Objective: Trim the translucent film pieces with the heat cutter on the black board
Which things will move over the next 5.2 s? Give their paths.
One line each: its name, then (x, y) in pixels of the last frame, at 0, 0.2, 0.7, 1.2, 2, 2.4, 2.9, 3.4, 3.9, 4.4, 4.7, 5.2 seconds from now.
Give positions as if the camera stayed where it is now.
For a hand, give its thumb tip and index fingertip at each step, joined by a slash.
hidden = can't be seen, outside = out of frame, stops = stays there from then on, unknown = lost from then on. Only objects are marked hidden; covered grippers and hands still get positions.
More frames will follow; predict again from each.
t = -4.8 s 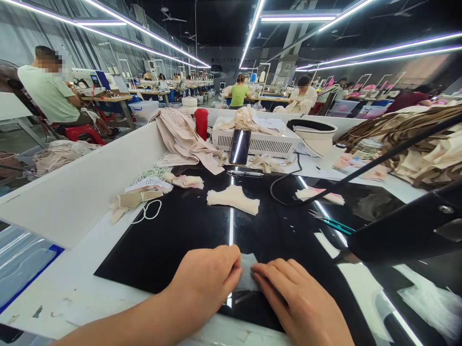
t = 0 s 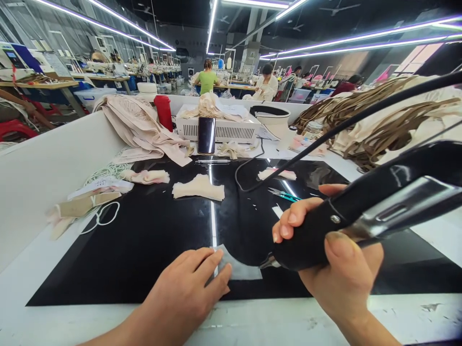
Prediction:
black heat cutter: (375, 207) (372, 207) (383, 217) (329, 197) (268, 204) (270, 201) (265, 209) (273, 199) (287, 190) (274, 190) (268, 190) (268, 201)
translucent film piece: (230, 264) (229, 265) (229, 265) (222, 261) (218, 280) (213, 281) (213, 281) (210, 270) (218, 270) (217, 266) stops
left hand: (228, 283)/(229, 268) (228, 282)/(230, 268) (228, 281)/(229, 267) (202, 284)/(207, 256) (192, 304)/(200, 290) (196, 304)/(203, 290) (180, 288)/(188, 287) (186, 295)/(195, 284) (201, 288)/(216, 257) (204, 299)/(219, 252) (206, 305)/(219, 252) (206, 305)/(221, 250)
right hand: (327, 229)/(324, 190) (323, 227)/(324, 192) (331, 238)/(328, 199) (273, 235)/(277, 193) (221, 241)/(234, 195) (222, 242)/(233, 195) (219, 240)/(230, 198) (231, 228)/(240, 188) (247, 208)/(257, 179) (234, 209)/(247, 179) (230, 210)/(242, 182) (228, 226)/(239, 193)

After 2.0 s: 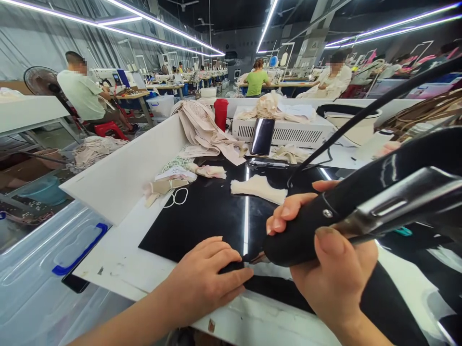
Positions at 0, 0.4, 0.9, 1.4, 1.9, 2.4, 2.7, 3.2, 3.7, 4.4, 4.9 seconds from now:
black heat cutter: (372, 200) (374, 198) (368, 204) (377, 197) (389, 194) (369, 192) (360, 191) (363, 201) (354, 208) (414, 192) (385, 186)
translucent film piece: (274, 269) (270, 268) (270, 268) (265, 258) (271, 262) (270, 258) (270, 258) (270, 258) (270, 258) (255, 240) (257, 243)
left hand: (245, 281)/(252, 274) (248, 283)/(254, 274) (238, 264)/(242, 266) (240, 272)/(246, 266) (250, 273)/(268, 250) (254, 283)/(270, 247) (256, 288)/(270, 247) (255, 288)/(272, 246) (254, 288)/(275, 243) (235, 217)/(242, 223) (264, 286)/(270, 245)
right hand: (315, 223)/(317, 191) (315, 223)/(317, 190) (311, 222)/(315, 192) (323, 215)/(324, 185) (334, 204)/(341, 181) (316, 203)/(326, 179) (310, 204)/(320, 182) (310, 216)/(318, 191) (299, 228)/(304, 200) (355, 205)/(361, 180) (322, 199)/(335, 177)

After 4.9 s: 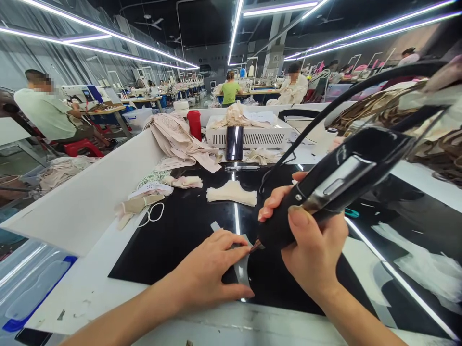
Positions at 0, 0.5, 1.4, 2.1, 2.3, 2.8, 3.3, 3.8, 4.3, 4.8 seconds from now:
black heat cutter: (336, 185) (333, 191) (350, 222) (399, 203) (401, 200) (367, 205) (378, 200) (371, 213) (376, 228) (386, 192)
translucent film piece: (241, 255) (242, 260) (242, 260) (259, 260) (261, 259) (259, 259) (261, 257) (259, 260) (259, 260) (257, 265)
left hand: (254, 302)/(255, 254) (254, 307)/(258, 254) (253, 305)/(262, 256) (252, 300)/(256, 267) (252, 299)/(260, 271) (251, 301)/(259, 270) (251, 299)/(263, 271) (248, 302)/(263, 275) (247, 303)/(260, 278) (258, 299)/(265, 261)
right hand: (286, 204)/(296, 180) (287, 208)/(296, 185) (302, 245)/(300, 207) (349, 217)/(353, 188) (348, 209)/(352, 183) (313, 227)/(316, 196) (320, 219)/(325, 189) (315, 233)/(317, 201) (320, 250)/(316, 209) (331, 206)/(339, 182)

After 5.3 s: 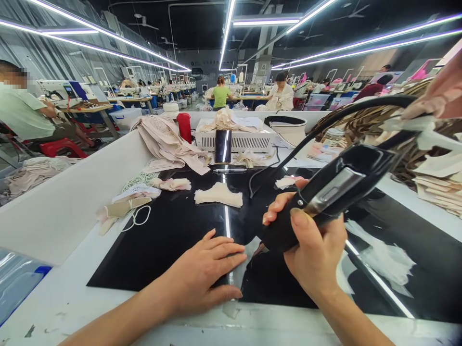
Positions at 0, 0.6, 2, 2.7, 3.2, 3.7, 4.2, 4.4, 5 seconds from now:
black heat cutter: (328, 194) (331, 195) (324, 182) (359, 176) stops
translucent film piece: (242, 264) (242, 264) (238, 260) (220, 258) (216, 202) (220, 193) stops
left hand: (239, 298)/(248, 260) (240, 298)/(249, 259) (228, 256)/(233, 247) (223, 239)/(223, 235) (218, 202)/(213, 190) (225, 185)/(223, 177) (215, 184)/(218, 176) (221, 194)/(225, 188) (307, 291)/(311, 287)
right hand: (291, 204)/(299, 185) (291, 207)/(297, 186) (322, 202)/(355, 177) (229, 231)/(235, 238) (228, 204)/(227, 208) (225, 192)/(228, 188) (229, 232)/(227, 232) (290, 283)/(290, 291) (334, 275)/(321, 279)

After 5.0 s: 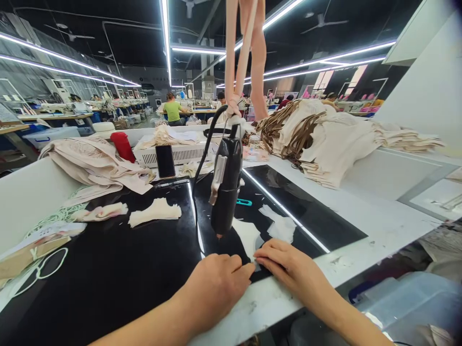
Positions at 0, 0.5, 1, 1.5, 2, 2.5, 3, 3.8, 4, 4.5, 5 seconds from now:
translucent film piece: (247, 236) (248, 238) (263, 214) (243, 273) (207, 280) (185, 281) (177, 309) (183, 263) stops
left hand: (243, 279)/(248, 273) (250, 283)/(250, 262) (256, 282)/(252, 261) (238, 243)/(246, 260) (207, 259)/(203, 265) (180, 263)/(175, 265) (185, 275)/(180, 278) (189, 269)/(188, 273) (186, 269)/(188, 272) (177, 271)/(183, 266) (174, 271)/(178, 262)
right hand: (260, 256)/(255, 263) (263, 246)/(262, 254) (280, 209)/(275, 219) (281, 248)/(259, 269) (228, 265)/(224, 267) (208, 279)/(214, 284) (203, 289)/(199, 289) (203, 263)/(202, 274) (212, 263)/(209, 271) (290, 225)/(287, 229) (276, 239)/(276, 234)

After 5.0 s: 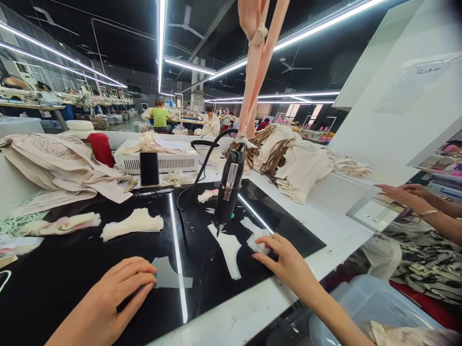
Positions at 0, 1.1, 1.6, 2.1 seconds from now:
translucent film piece: (258, 238) (264, 227) (229, 281) (176, 294)
left hand: (151, 291)/(156, 280) (151, 286)/(157, 280) (165, 286)/(178, 276) (178, 301)/(168, 302)
right hand: (255, 251)/(256, 246) (281, 214)/(275, 221) (246, 255)/(238, 276) unknown

